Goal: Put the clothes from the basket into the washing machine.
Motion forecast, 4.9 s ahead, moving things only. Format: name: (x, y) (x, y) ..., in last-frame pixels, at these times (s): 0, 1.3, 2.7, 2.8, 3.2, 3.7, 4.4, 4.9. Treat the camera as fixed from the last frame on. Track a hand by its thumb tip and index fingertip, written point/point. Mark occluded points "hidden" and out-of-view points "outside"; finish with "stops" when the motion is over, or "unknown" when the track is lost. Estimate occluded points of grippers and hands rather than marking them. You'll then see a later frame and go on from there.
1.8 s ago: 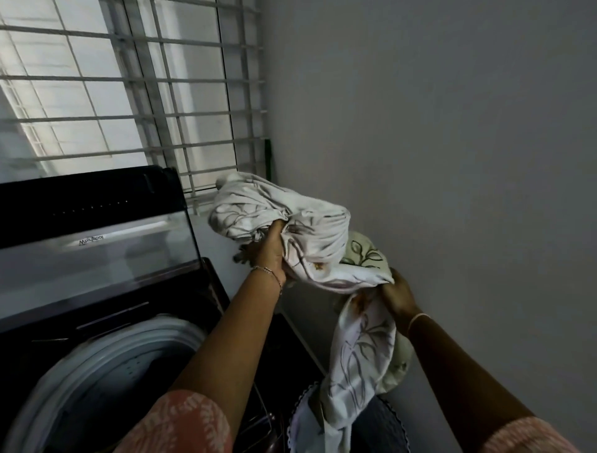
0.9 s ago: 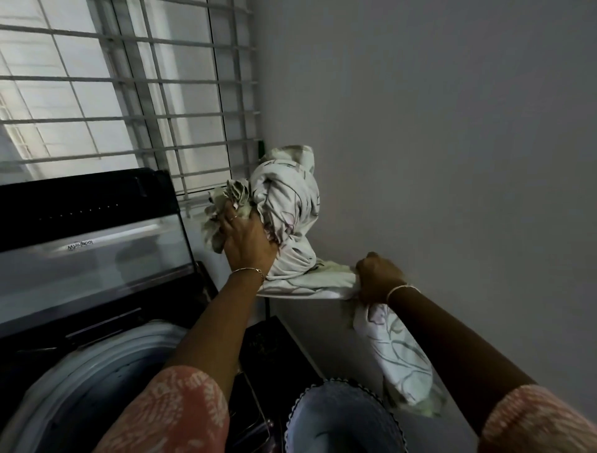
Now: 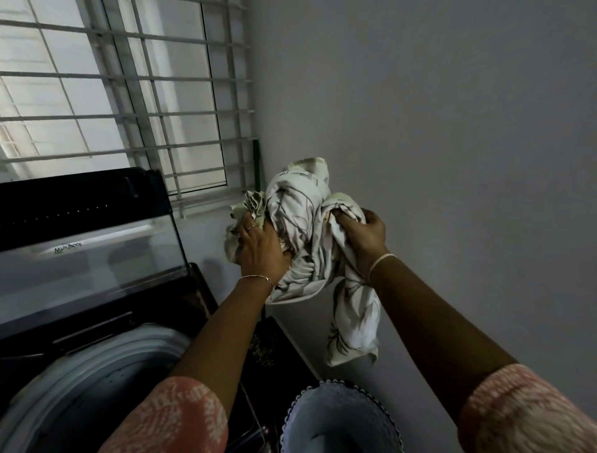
white and green floral sheet: (303, 238) (303, 253) (125, 366) (126, 377) (144, 404) (144, 448) (137, 448) (135, 438)
left hand: (297, 250)/(263, 212) (281, 237)/(284, 249) (20, 383)/(69, 378) (22, 387)/(68, 387) (57, 404)/(78, 400) (119, 397)/(118, 397) (108, 401)/(105, 399) (102, 398)/(105, 403)
right hand: (332, 213)/(343, 212) (339, 246)/(351, 242) (119, 333)/(92, 357) (115, 341)/(94, 364) (133, 363)/(144, 384) (119, 393)/(123, 394) (112, 399)/(113, 399) (106, 396)/(108, 397)

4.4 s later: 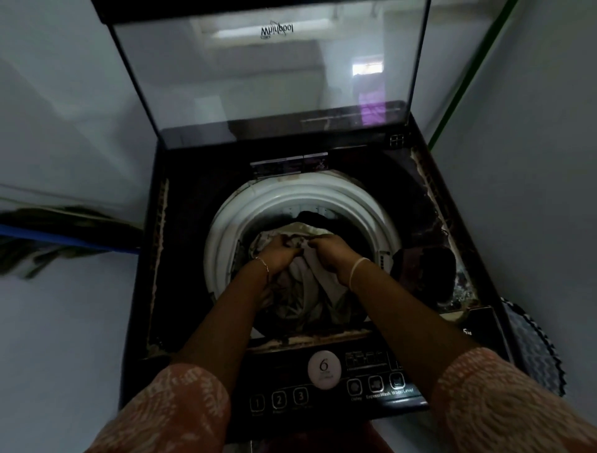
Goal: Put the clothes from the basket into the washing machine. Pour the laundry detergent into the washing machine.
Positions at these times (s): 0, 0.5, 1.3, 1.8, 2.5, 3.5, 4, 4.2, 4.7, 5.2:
white and green floral sheet: (300, 276) (302, 283) (315, 295) stops
colorful detergent packet: hidden hidden outside outside outside outside outside (131, 452) outside outside
left hand: (305, 249)/(296, 240) (313, 253)/(307, 252) (363, 311)/(337, 290) (261, 452)/(239, 424) outside outside outside outside outside outside
right hand: (307, 246)/(303, 243) (315, 251)/(311, 249) (387, 313)/(366, 302) (308, 421)/(293, 407) outside outside/(115, 452) (130, 443)/(134, 438) (135, 440)/(140, 435) outside outside

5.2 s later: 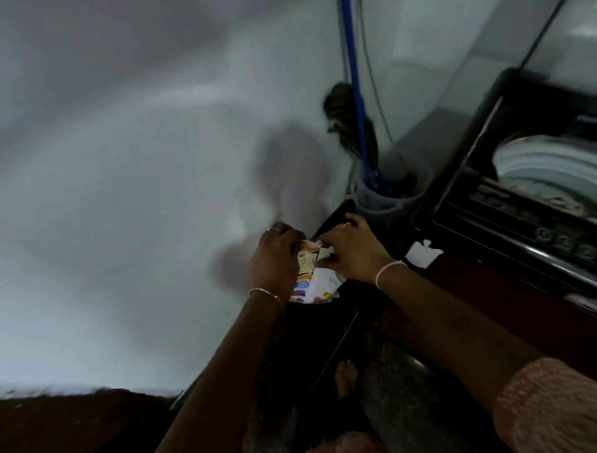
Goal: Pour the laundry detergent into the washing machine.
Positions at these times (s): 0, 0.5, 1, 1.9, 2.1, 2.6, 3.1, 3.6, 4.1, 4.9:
colorful detergent packet: (314, 274) (430, 228) outside outside outside outside outside outside outside outside
left hand: (295, 240)/(303, 236) (398, 145)/(404, 100) outside/(556, 131) outside outside outside outside outside outside outside
right hand: (315, 259)/(317, 241) (427, 153)/(431, 158) outside outside outside outside outside outside outside outside

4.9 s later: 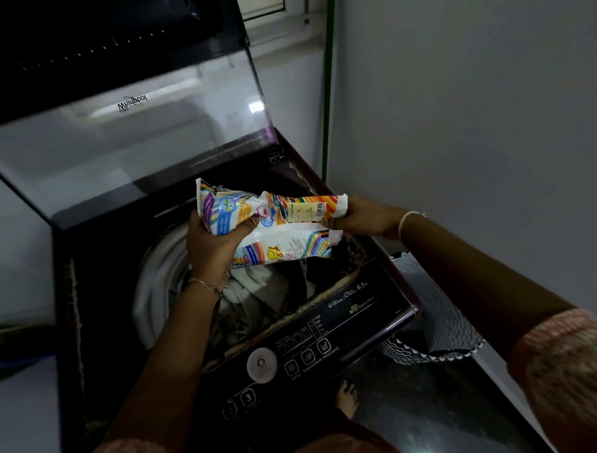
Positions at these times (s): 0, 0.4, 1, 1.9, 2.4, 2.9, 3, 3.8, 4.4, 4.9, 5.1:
colorful detergent packet: (271, 226) (269, 216) (260, 218) (265, 217) (242, 215) (199, 217) (185, 219) outside outside outside outside
left hand: (256, 220)/(226, 206) (253, 207)/(223, 197) (240, 213)/(217, 202) (237, 230)/(242, 223) (204, 236)/(224, 228) (155, 264)/(195, 250) (149, 270)/(183, 260) unknown
right hand: (324, 226)/(314, 227) (320, 214)/(312, 206) (312, 204)/(304, 199) (283, 175)/(287, 183) (219, 162)/(231, 170) (134, 177)/(156, 192) (114, 183)/(130, 198) outside outside outside outside

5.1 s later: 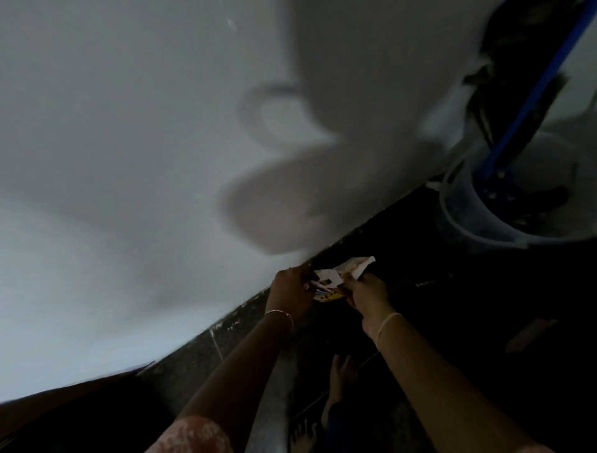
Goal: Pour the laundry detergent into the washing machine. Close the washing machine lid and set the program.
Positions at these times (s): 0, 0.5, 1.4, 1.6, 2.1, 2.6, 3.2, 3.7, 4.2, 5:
colorful detergent packet: (333, 282) (323, 279) (310, 264) (320, 272) stops
left hand: (315, 290)/(317, 280) (308, 277)/(308, 270) (297, 279)/(292, 259) (321, 278)/(313, 252) unknown
right hand: (342, 274)/(342, 274) (324, 269)/(326, 269) (325, 281)/(327, 259) (342, 279)/(351, 248) unknown

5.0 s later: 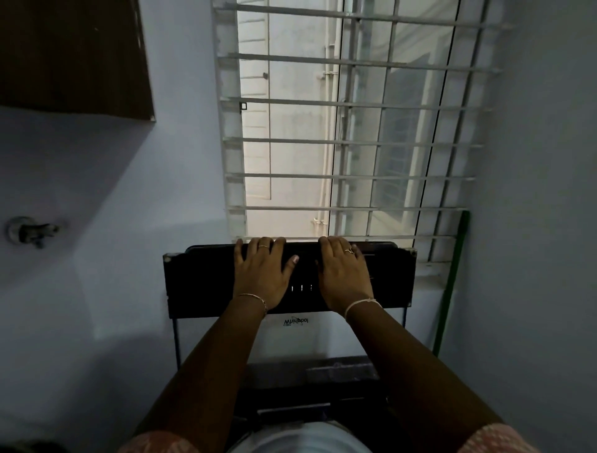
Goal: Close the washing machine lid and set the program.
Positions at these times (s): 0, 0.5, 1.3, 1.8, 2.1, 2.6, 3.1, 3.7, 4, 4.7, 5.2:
glass washing machine lid: (294, 318) (295, 325) (300, 411) (305, 450) outside outside outside outside stops
left hand: (294, 252)/(281, 237) (288, 300)/(288, 287) outside outside outside outside outside outside outside outside outside
right hand: (319, 260)/(323, 238) (352, 313)/(343, 290) outside outside outside outside outside outside outside outside/(69, 451) outside

